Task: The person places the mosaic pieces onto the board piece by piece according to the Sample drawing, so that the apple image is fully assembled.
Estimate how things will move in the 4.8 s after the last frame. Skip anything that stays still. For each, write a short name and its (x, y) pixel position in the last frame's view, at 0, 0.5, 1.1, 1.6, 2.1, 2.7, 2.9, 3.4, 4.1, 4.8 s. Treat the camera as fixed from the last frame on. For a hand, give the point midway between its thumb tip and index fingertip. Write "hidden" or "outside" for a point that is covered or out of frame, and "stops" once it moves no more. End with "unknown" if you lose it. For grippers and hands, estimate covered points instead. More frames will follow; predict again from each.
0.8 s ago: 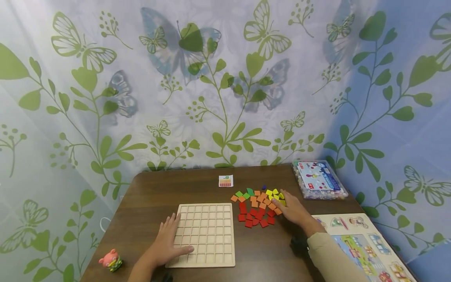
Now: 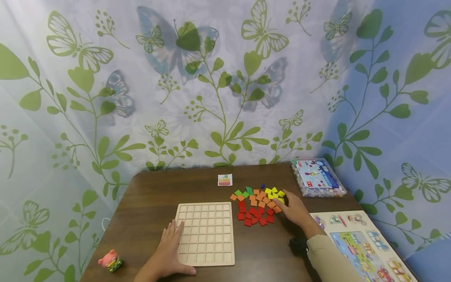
dark green quarter-circle tile: (249, 189) (249, 189) (249, 189) (248, 189) (245, 188) (243, 187) (238, 190) (217, 201) (204, 206) (204, 208)
right hand: (282, 195) (282, 194) (262, 188) (250, 190) (248, 189) (246, 186) (241, 187) (219, 199) (206, 205) (208, 208)

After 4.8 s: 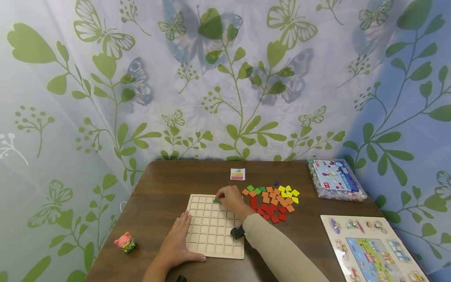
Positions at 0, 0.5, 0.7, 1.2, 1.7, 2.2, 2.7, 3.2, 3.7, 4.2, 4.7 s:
light green square tile: (250, 188) (250, 188) (250, 188) (249, 188) (246, 186) (231, 195) (224, 201) stops
right hand: (220, 201) (246, 186) (255, 186) (252, 188) (247, 187) (231, 194) (225, 198) (224, 200) (223, 202) (245, 193) (260, 193)

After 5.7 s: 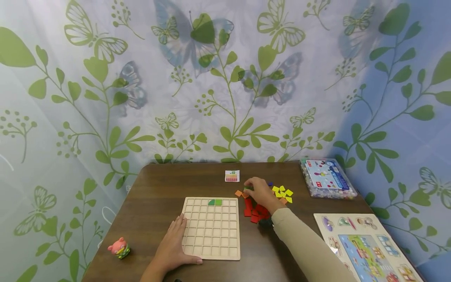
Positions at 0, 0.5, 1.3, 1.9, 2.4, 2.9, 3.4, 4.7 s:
light green square tile: (248, 188) (221, 200) (211, 209) stops
dark green quarter-circle tile: (257, 190) (257, 190) (257, 190) (257, 190) (258, 190) (258, 190) (257, 190) (230, 199)
right hand: (247, 190) (221, 202) (211, 211) (214, 209) (248, 189) (259, 190) (260, 190) (230, 201)

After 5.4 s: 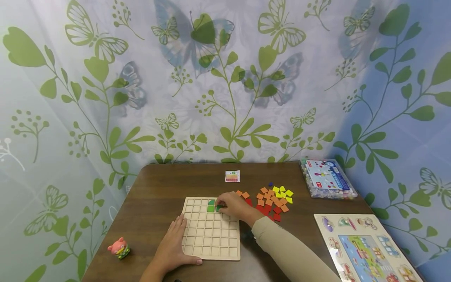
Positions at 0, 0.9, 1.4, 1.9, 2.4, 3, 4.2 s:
dark blue semicircle tile: (271, 184) (271, 184) (271, 184) (270, 184) (269, 185) (268, 186) (211, 202)
right hand: (220, 210) (219, 211) (227, 197) (265, 179) (271, 186) (270, 187) (214, 203)

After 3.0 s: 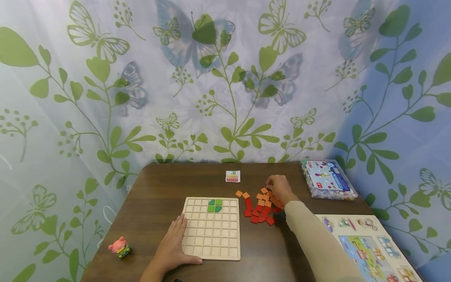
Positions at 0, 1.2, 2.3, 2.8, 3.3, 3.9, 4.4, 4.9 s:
dark blue semicircle tile: (268, 186) (212, 202) (203, 210) stops
right hand: (270, 187) (214, 202) (203, 209) (205, 210) (206, 208) (204, 211) (206, 204) (234, 190)

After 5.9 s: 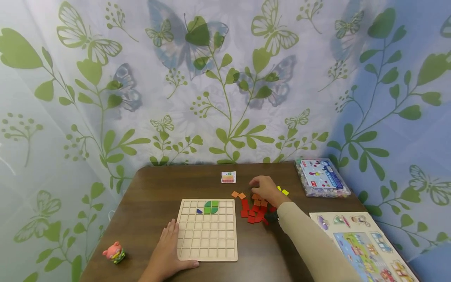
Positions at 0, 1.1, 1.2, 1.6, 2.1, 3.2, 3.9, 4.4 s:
yellow mosaic tile: (279, 188) (278, 188) (278, 188) (277, 186) (251, 186) (184, 218) stops
right hand: (254, 188) (281, 189) (280, 188) (279, 188) (253, 185) (187, 215) (190, 211) (225, 191)

